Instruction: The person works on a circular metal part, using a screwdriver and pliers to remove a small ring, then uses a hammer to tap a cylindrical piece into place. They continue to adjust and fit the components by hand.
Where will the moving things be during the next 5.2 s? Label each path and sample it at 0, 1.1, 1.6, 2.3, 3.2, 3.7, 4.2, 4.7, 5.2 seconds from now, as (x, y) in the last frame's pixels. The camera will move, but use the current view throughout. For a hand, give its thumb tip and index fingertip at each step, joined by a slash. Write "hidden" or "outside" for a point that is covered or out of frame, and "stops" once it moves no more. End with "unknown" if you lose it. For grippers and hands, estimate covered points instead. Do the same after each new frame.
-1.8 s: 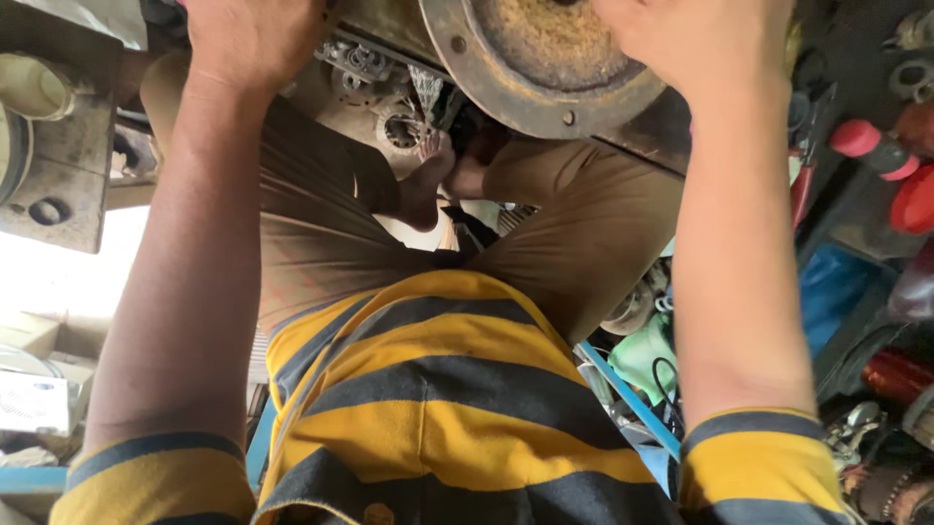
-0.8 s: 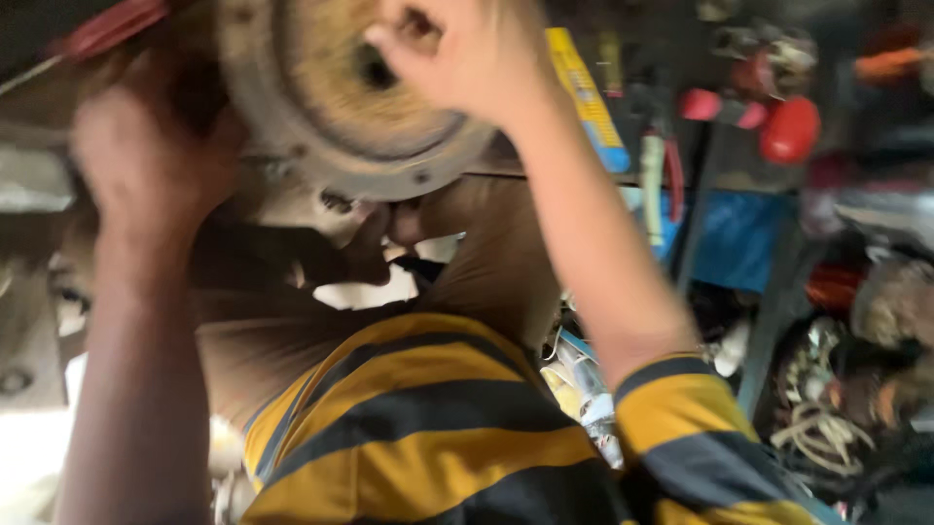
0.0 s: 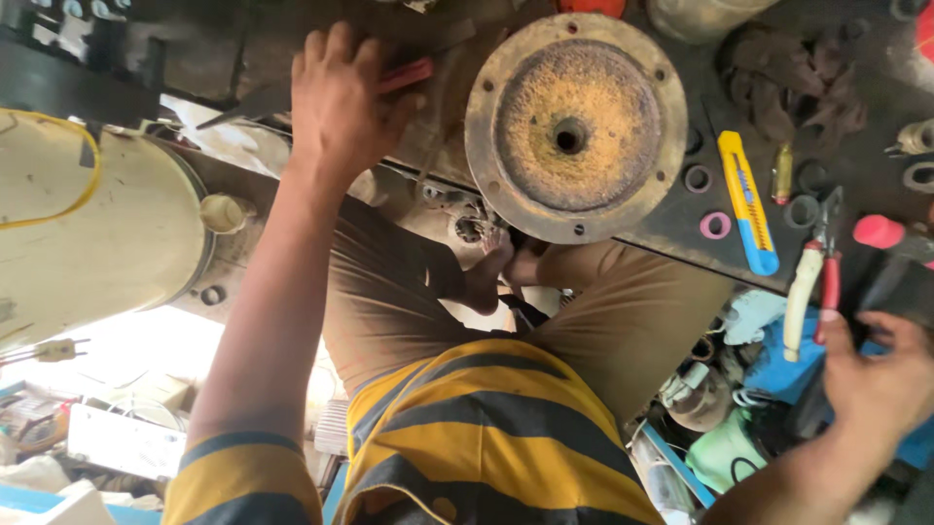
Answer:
red-handled screwdriver: (387, 82) (707, 162) (693, 148) (705, 155) (711, 156) (706, 147) (701, 164) (694, 168) (686, 170)
pliers with red and white handles: (817, 270) (843, 270) (861, 266) (754, 217) (818, 243) (873, 262) (842, 274) (822, 287) (807, 271)
left hand: (393, 88)/(373, 54) (774, 216)/(761, 163) (758, 191)/(749, 147) (736, 191)/(744, 151) (752, 206)/(773, 160) (761, 194)/(771, 159) (737, 219)/(762, 163) (716, 214)/(734, 175) (732, 222)/(705, 188)
right hand: (830, 333)/(866, 336) (834, 282)/(866, 272) (814, 316)/(914, 238) (697, 255)/(815, 217) (733, 270)/(892, 231) (770, 263)/outside (747, 285)/(931, 272) (703, 270)/(848, 262) (726, 291)/(878, 254)

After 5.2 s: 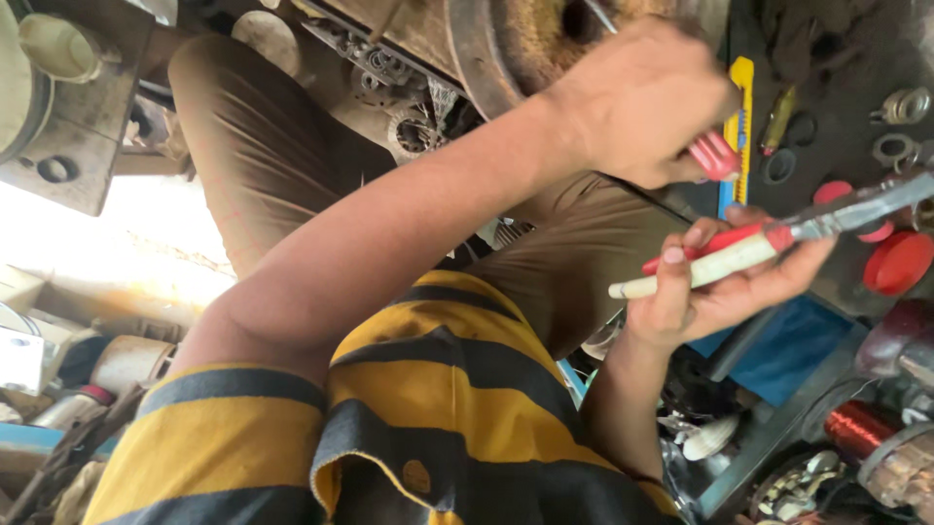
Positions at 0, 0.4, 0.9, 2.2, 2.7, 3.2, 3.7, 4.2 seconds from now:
red-handled screwdriver: (674, 102) (701, 107) (684, 116) (679, 117) (674, 129) (685, 111) (670, 104) (685, 87)
pliers with red and white handles: (773, 236) (808, 271) (791, 264) (767, 290) (790, 280) (800, 283) (757, 238) (751, 166)
left hand: (708, 172)/(689, 127) (725, 167)/(718, 129) (699, 173)/(701, 139) (699, 178)/(707, 130) (688, 179)/(703, 143) (716, 212)/(745, 133) (709, 174)/(722, 124) (716, 152)/(740, 81)
right hand: (683, 247)/(835, 227) (697, 273)/(894, 257) (676, 269)/(881, 253) (697, 265)/(879, 264) (685, 262)/(861, 279) (695, 258)/(876, 280) (653, 227)/(791, 216) (689, 208)/(843, 187)

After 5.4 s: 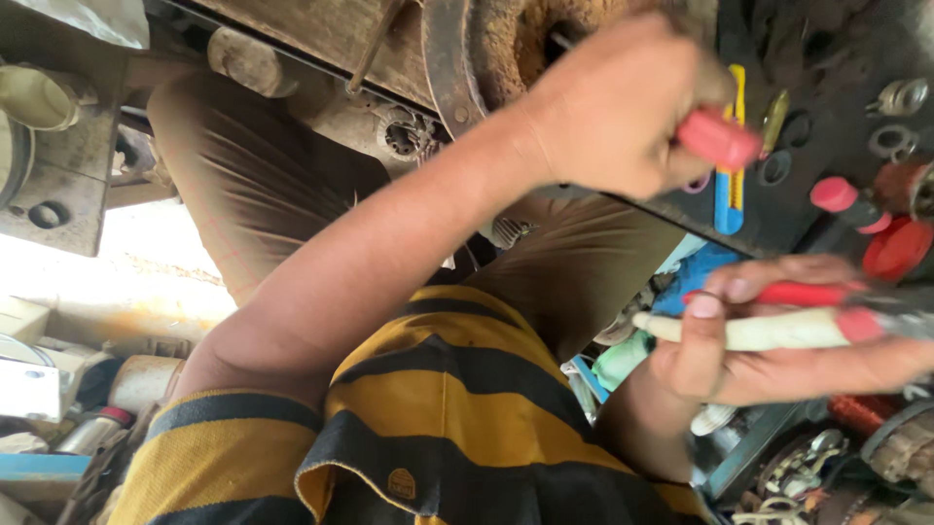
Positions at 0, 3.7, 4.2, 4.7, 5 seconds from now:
red-handled screwdriver: (674, 120) hidden hidden (694, 134) (707, 122)
pliers with red and white handles: (839, 321) (847, 199) (810, 246) (793, 249) (796, 243)
right hand: (723, 284)/outside (747, 212)/(819, 146) (746, 232)/(832, 192) (698, 278)/(851, 241) (694, 268)/(863, 230)

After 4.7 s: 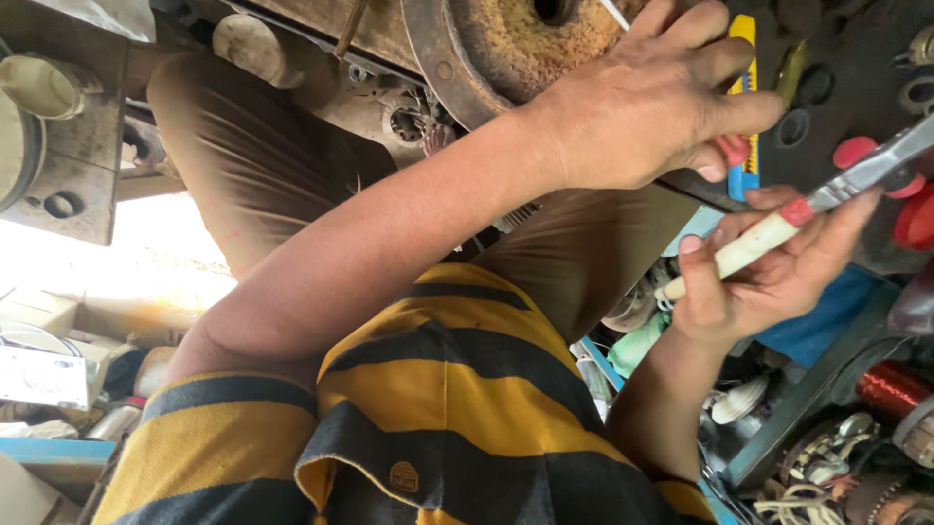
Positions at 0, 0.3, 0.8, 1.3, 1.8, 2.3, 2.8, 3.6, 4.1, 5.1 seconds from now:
rusty circular metal housing: (547, 22) (547, 22) (547, 22) (547, 22) (547, 22) (547, 22) outside (630, 51) stops
red-handled screwdriver: (686, 90) (699, 76) (722, 76) (714, 75) (712, 82) (764, 84) (741, 208) (710, 374) (716, 159) (694, 141)
pliers with red and white handles: (797, 211) (798, 204) (786, 203) (827, 210) (855, 227) (838, 179) (683, 164) outside (912, 247) (695, 249)
left hand: (709, 180)/(768, 120) (730, 147)/(778, 89) (739, 121)/(778, 70) (731, 122)/(763, 76) (733, 126)/(785, 60) (798, 134)/(838, 72) outside (702, 446)/(685, 366) (764, 274)/(782, 234) (716, 241)/(729, 214)
right hand: (697, 245)/(860, 200) (691, 234)/(870, 186) (701, 226)/(893, 200) (717, 212)/(912, 200) (731, 228)/(916, 227) (711, 208)/(876, 163) (613, 204)/(744, 141) (881, 146)/outside (825, 268)/outside (656, 268)/(802, 293)

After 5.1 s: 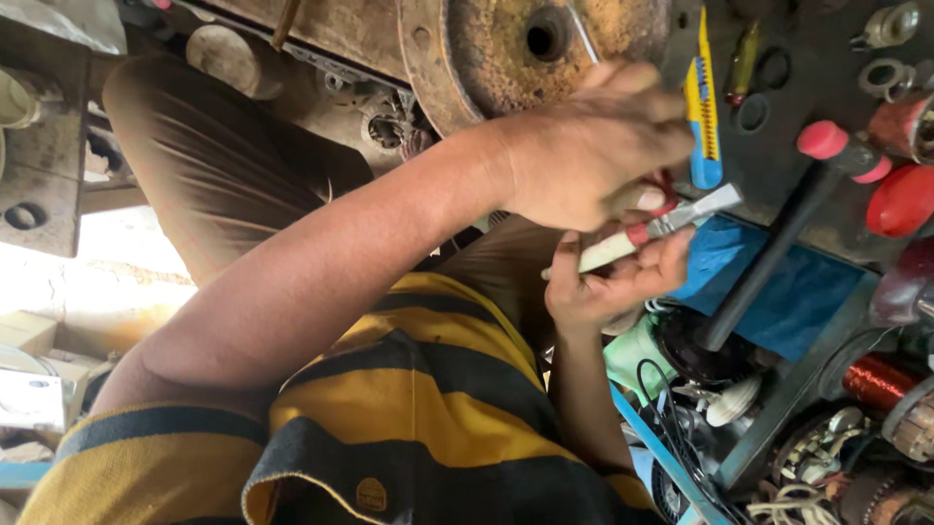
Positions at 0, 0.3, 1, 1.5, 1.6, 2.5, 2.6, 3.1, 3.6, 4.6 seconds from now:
rusty circular metal housing: (543, 38) (543, 38) (543, 38) (543, 38) (543, 38) (543, 38) (543, 38) (543, 38) (543, 38) (513, 31)
red-handled screwdriver: (625, 124) (643, 137) (643, 110) (648, 100) (647, 97) (294, 108) (230, 71) outside outside outside
pliers with red and white handles: (639, 233) (712, 268) (701, 232) (768, 221) (701, 185) (794, 161) (776, 156) (777, 126) (767, 123) (933, 206)
left hand: (653, 222)/(664, 195) (676, 216)/(698, 183) (692, 185)/(708, 143) (707, 156)/(712, 107) (711, 154)/(715, 105) (374, 201)/(339, 107) (314, 139)/(274, 70) (318, 55)/outside outside outside
right hand: (604, 254)/(743, 271) (626, 255)/(773, 265) (623, 244)/(769, 224) (658, 238)/(820, 194) (654, 236)/(819, 185) (725, 209)/(796, 153) (711, 207)/(777, 157) (729, 207)/(763, 191) (714, 190)/(745, 168) (588, 90)/(599, 57)

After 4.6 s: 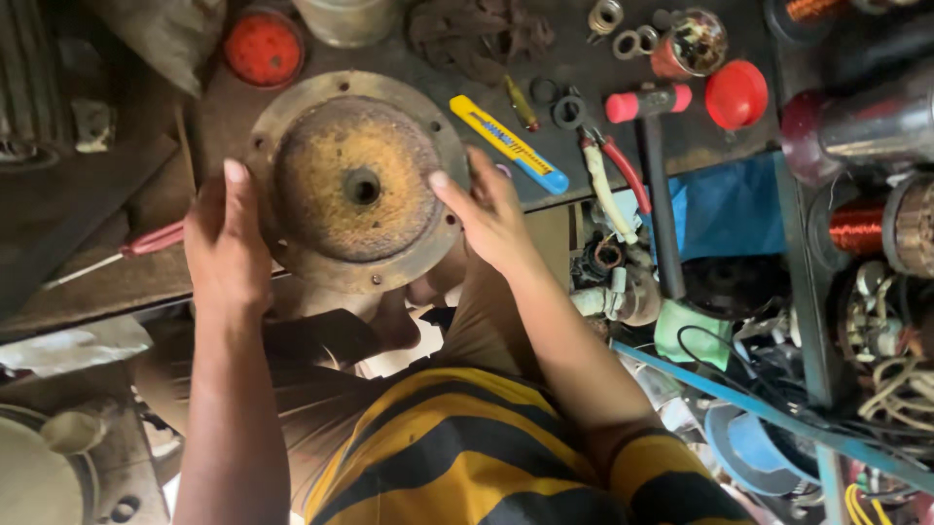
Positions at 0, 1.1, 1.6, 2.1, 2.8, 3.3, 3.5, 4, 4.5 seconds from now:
rusty circular metal housing: (358, 184) (333, 219) (332, 199) stops
flat gray seal ring: (569, 112) (569, 112) (568, 113) (571, 150) (558, 135) stops
thick black rubber ring: hidden (423, 125) (423, 125) (423, 125) (423, 125) (440, 133) (463, 153) (459, 204) (389, 180)
left hand: (235, 169)/(257, 186) (199, 224)/(230, 199) (193, 288)/(184, 251) (186, 294)/(186, 260) (196, 299)/(187, 264) (170, 292)/(168, 264) (168, 294)/(154, 272) (232, 282)/(209, 263) (254, 285)/(222, 265)
right hand: (440, 180)/(439, 152) (399, 200)/(396, 176) (563, 136)/(570, 69) (578, 175)/(604, 101) (533, 114)/(533, 94) (436, 144)/(441, 126) (469, 181)/(479, 167) (468, 230)/(479, 186) (406, 201)/(387, 155)

